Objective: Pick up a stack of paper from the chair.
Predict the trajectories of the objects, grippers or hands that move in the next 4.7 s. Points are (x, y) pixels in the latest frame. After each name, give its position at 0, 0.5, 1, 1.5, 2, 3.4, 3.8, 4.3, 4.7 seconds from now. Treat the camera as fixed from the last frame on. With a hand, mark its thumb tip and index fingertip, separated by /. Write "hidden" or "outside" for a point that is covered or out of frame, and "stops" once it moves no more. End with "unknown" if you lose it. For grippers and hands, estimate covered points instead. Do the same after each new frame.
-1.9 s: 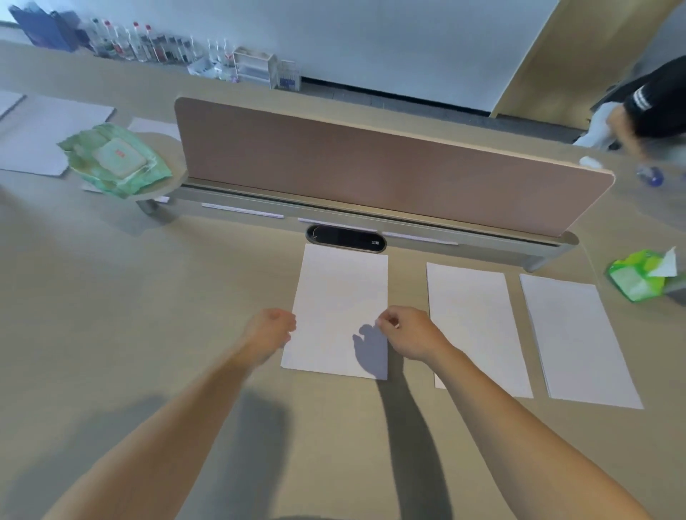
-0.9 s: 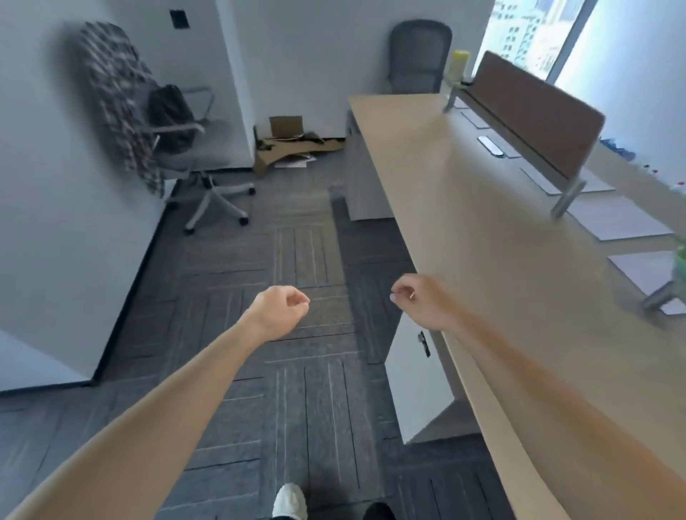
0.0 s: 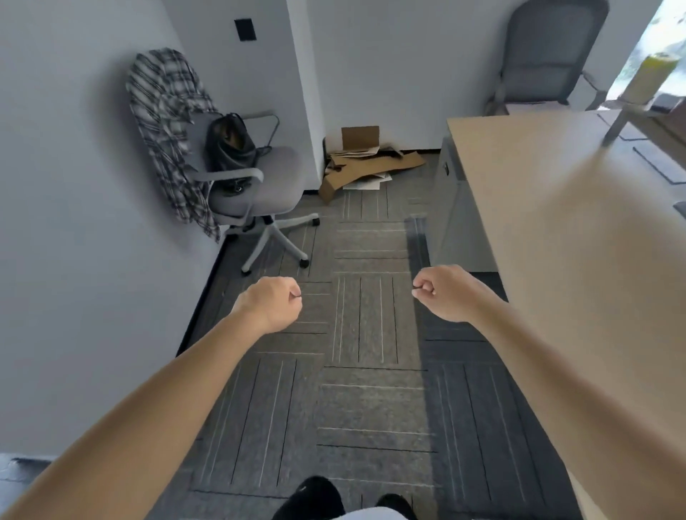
left hand: (298, 296)/(300, 294) (316, 161)/(318, 162) (350, 88)/(351, 92) (385, 52)/(387, 56) (447, 33)/(448, 38) (528, 101)/(527, 104) (529, 106)/(527, 108) stops
right hand: (415, 288)/(415, 292) (390, 151)/(387, 160) (405, 93)/(406, 89) (427, 58)/(430, 61) (488, 48)/(487, 53) (542, 111)/(542, 117) stops

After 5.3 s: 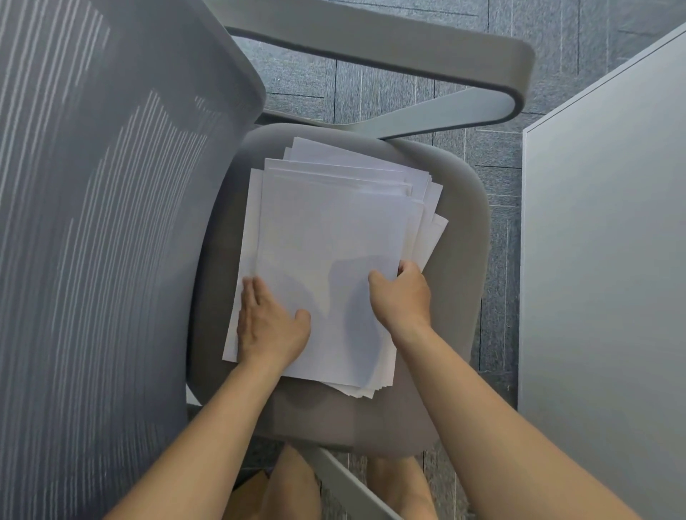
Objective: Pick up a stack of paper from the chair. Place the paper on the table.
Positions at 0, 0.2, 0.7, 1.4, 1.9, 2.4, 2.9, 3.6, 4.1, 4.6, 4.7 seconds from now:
stack of white paper: (327, 279) (327, 278) (325, 280) (323, 282) (370, 257) hidden hidden hidden hidden hidden hidden
left hand: (298, 308)/(250, 274) (298, 309)/(254, 276) (300, 309)/(255, 277) (303, 308)/(252, 274) (291, 289)/(262, 280) unknown
right hand: (376, 272)/(387, 267) (374, 274)/(385, 267) (369, 279)/(385, 265) (354, 272)/(358, 269) (433, 250)/(425, 236) unknown

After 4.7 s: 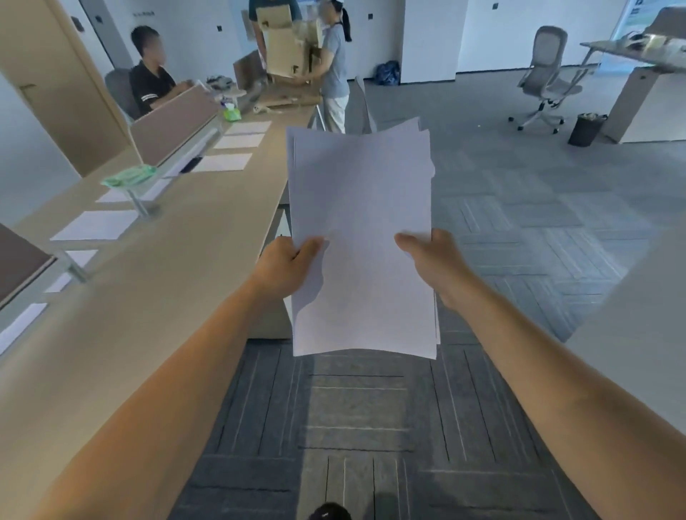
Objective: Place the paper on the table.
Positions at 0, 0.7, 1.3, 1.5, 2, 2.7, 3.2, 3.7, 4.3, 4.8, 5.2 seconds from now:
stack of white paper: (362, 241) (328, 125) (262, 108) (238, 108) (204, 132) (217, 148) (215, 165) (208, 183) stops
left hand: (318, 238)/(299, 273) (303, 123)/(296, 143) (244, 111)/(246, 122) (224, 111)/(229, 118) (202, 138)/(201, 138) (210, 139)/(209, 142) (192, 155)/(198, 159) (190, 184)/(194, 178) (191, 187)/(194, 197) stops
right hand: (395, 236)/(401, 245) (342, 111)/(350, 128) (270, 90)/(270, 94) (244, 93)/(245, 94) (212, 123)/(208, 118) (216, 140)/(212, 140) (212, 153)/(221, 157) (207, 172)/(212, 169) stops

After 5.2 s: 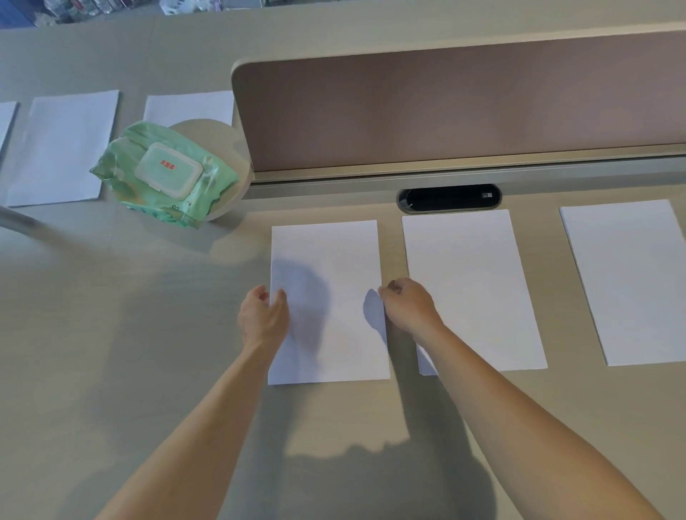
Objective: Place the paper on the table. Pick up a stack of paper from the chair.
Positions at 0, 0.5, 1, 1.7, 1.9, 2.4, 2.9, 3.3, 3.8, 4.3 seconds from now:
stack of white paper: (472, 289) (464, 290) (470, 291) (464, 294) (463, 292) (467, 291) (463, 288) (463, 287) (462, 274) (462, 274)
left hand: (277, 291)/(262, 288) (408, 294)/(406, 296) (436, 296)/(438, 301) (433, 299)/(430, 302) (431, 328)/(430, 330) (435, 345)/(435, 346) (434, 341)/(431, 346) (438, 346)/(432, 347) (329, 375)/(322, 386) outside
right hand: (383, 285)/(384, 295) (530, 270)/(530, 282) (541, 280)/(556, 296) (541, 291)/(556, 306) (553, 312)/(564, 329) (557, 326)/(575, 346) (553, 334)/(544, 340) (552, 334)/(543, 338) (436, 307)/(431, 309) outside

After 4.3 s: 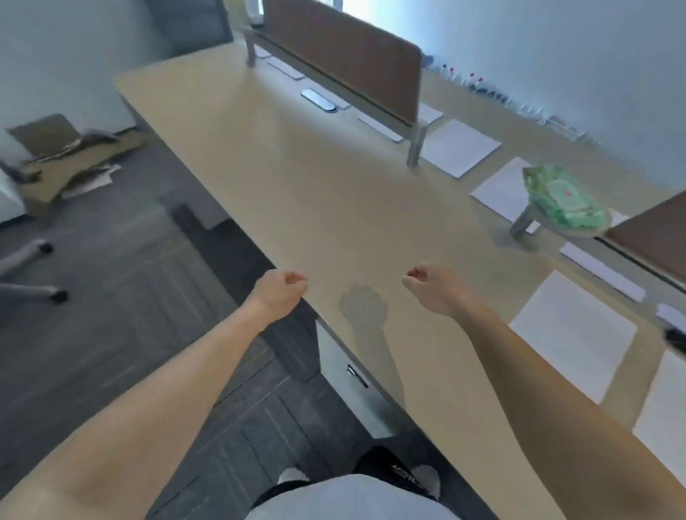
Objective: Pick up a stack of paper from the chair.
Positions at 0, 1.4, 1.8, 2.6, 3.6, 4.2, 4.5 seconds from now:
left hand: (305, 284)/(308, 283) outside outside outside outside (205, 52)/(208, 54) (204, 55)/(209, 58)
right hand: (404, 278)/(403, 284) (18, 71)/(29, 78) (27, 33)/(34, 39) outside outside/(196, 1) (216, 56)/(223, 62) (221, 63)/(221, 65)

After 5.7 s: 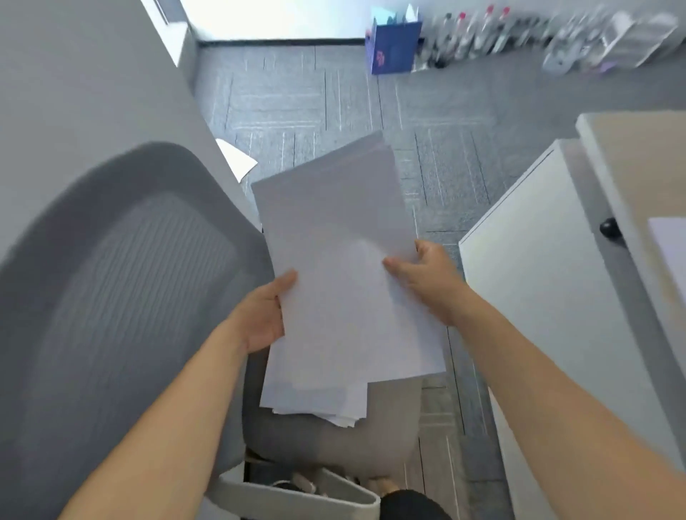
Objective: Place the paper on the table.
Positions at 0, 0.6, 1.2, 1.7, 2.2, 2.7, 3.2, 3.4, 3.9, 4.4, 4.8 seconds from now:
stack of white paper: (343, 268) outside hidden hidden hidden hidden hidden hidden hidden outside outside
left hand: (299, 273)/(312, 283) (683, 402)/(656, 434) unknown
right hand: (385, 265)/(383, 255) outside unknown

